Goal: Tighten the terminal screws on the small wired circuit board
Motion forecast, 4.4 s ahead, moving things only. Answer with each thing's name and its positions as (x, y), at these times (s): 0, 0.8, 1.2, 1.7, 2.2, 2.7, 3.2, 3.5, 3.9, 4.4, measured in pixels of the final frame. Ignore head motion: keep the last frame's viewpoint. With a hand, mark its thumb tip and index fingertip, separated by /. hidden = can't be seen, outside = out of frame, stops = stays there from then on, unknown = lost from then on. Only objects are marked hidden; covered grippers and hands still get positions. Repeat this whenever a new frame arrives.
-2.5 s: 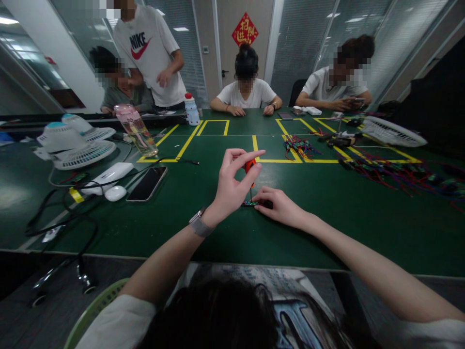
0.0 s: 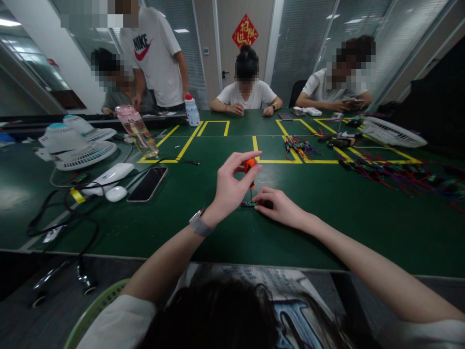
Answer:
left hand: (260, 167)/(262, 153) (255, 163)/(262, 150) (256, 164)/(262, 151) (261, 167)/(263, 156) (255, 163)/(263, 155) (255, 165)/(265, 152) (251, 161)/(262, 152) (255, 164)/(264, 156) stops

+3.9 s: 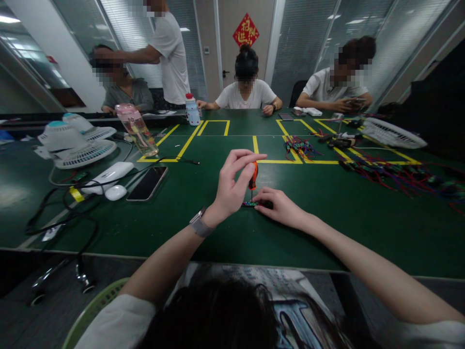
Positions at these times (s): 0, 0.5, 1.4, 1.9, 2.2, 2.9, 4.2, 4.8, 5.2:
left hand: (254, 165)/(266, 159) (253, 164)/(266, 155) (253, 163)/(263, 150) (254, 162)/(260, 153) (248, 160)/(261, 150) (257, 165)/(264, 155) (255, 164)/(264, 152) (255, 164)/(262, 158) (255, 163)/(261, 158)

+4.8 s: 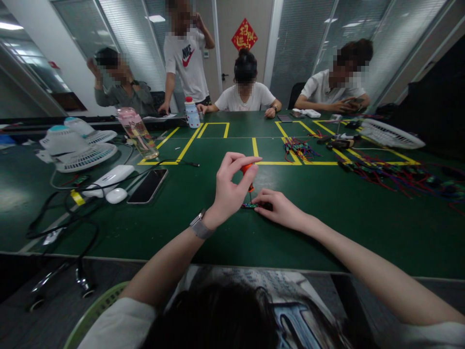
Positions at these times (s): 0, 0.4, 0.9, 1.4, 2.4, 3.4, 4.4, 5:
left hand: (254, 166)/(261, 160) (254, 166)/(260, 160) (255, 165)/(262, 157) (251, 165)/(263, 155) (254, 166)/(263, 157) (253, 164)/(262, 150) (253, 163)/(263, 155) (253, 162)/(258, 153)

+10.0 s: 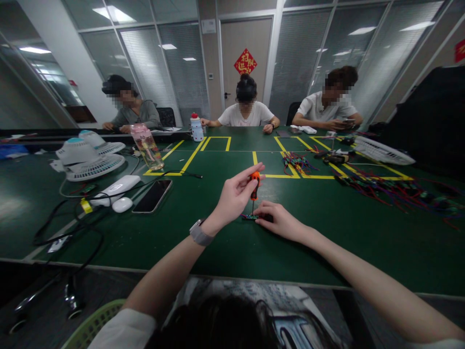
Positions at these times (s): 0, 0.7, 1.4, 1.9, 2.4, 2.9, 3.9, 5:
left hand: (259, 181)/(265, 164) (257, 180)/(265, 170) (255, 177)/(257, 167) (253, 178)/(264, 167) (254, 178)/(262, 166) (251, 175)/(257, 162) (252, 175)/(259, 167) (258, 181)/(262, 169)

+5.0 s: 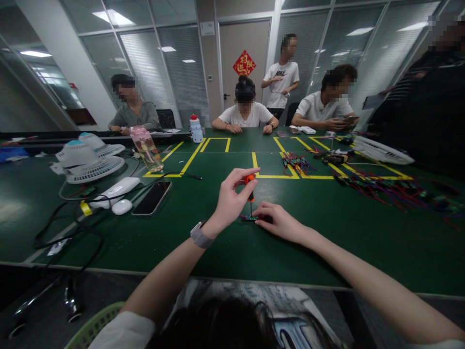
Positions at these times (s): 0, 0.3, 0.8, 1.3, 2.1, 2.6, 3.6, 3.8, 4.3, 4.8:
left hand: (257, 182)/(261, 170) (252, 178)/(261, 165) (254, 178)/(260, 168) (256, 181)/(261, 172) (253, 178)/(261, 165) (256, 181)/(260, 171) (250, 178)/(259, 165) (255, 181)/(258, 170) (248, 176)/(257, 166) (252, 178)/(257, 165)

